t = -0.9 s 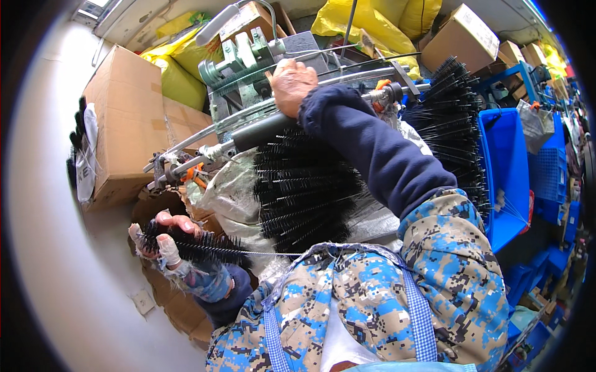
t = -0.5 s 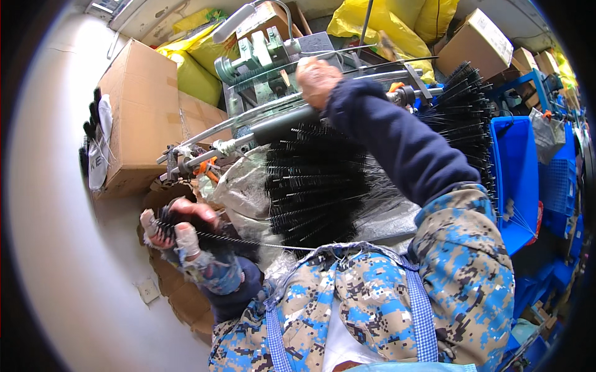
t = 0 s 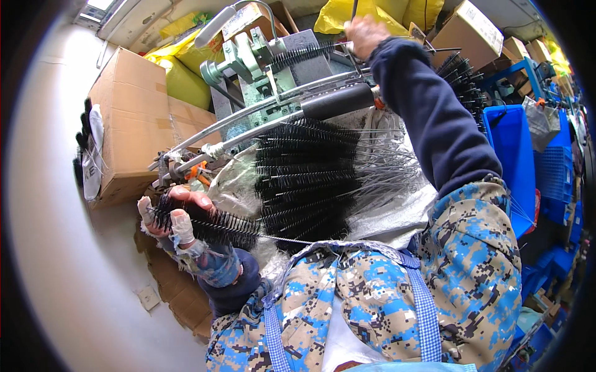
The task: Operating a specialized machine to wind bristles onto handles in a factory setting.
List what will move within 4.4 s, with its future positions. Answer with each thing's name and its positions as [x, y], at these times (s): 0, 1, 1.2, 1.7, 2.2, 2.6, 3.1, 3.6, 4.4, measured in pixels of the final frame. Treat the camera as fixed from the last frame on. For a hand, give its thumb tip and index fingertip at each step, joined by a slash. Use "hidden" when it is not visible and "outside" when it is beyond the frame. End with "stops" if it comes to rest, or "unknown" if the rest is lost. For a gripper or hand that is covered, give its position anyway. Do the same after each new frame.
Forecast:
black bristle brushes with wire stems: [207, 224] [233, 252] [239, 251] [234, 254] [220, 236] [221, 216] [245, 215] [257, 210] [257, 211]
black bristle brush with wire stem: [300, 56] [313, 61] hidden hidden hidden hidden hidden hidden [332, 50]
sliding machine carriage with black grip: [337, 101] [317, 107] stops
left hand: [174, 218]/[150, 199] [222, 247]/[200, 218] [231, 235]/[218, 214] [229, 269]/[214, 237] [202, 235]/[210, 228] [231, 232]/[212, 225] [246, 229]/[238, 218] [257, 226]/[245, 211] [260, 231]/[245, 214]
right hand: [357, 36]/[358, 28] [326, 59]/[321, 49] [309, 63]/[306, 59] [303, 65]/[297, 59] [300, 63]/[300, 58] [299, 65]/[297, 61] [302, 64]/[300, 59] [300, 63]/[297, 59] [291, 59]/[289, 57]

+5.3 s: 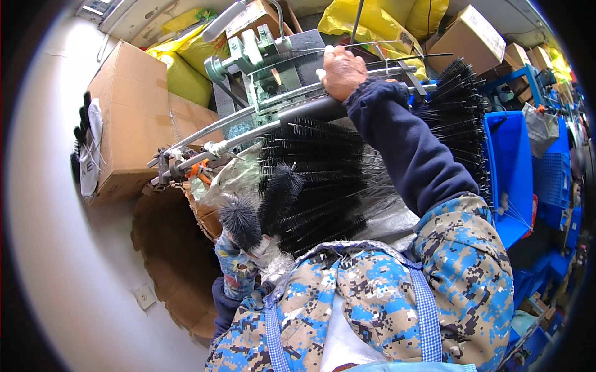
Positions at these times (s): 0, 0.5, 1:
black bristle brushes with wire stems: [255, 214] [253, 226] [247, 222]
black bristle brush with wire stem: [296, 61] [233, 82] [303, 56]
sliding machine carriage with black grip: [315, 112] [252, 135] [343, 104]
left hand: [266, 238]/[249, 221] [262, 247]/[246, 233] [256, 243]/[241, 230]
right hand: [321, 71]/[332, 54] [274, 89]/[276, 77] [358, 55]/[362, 44]

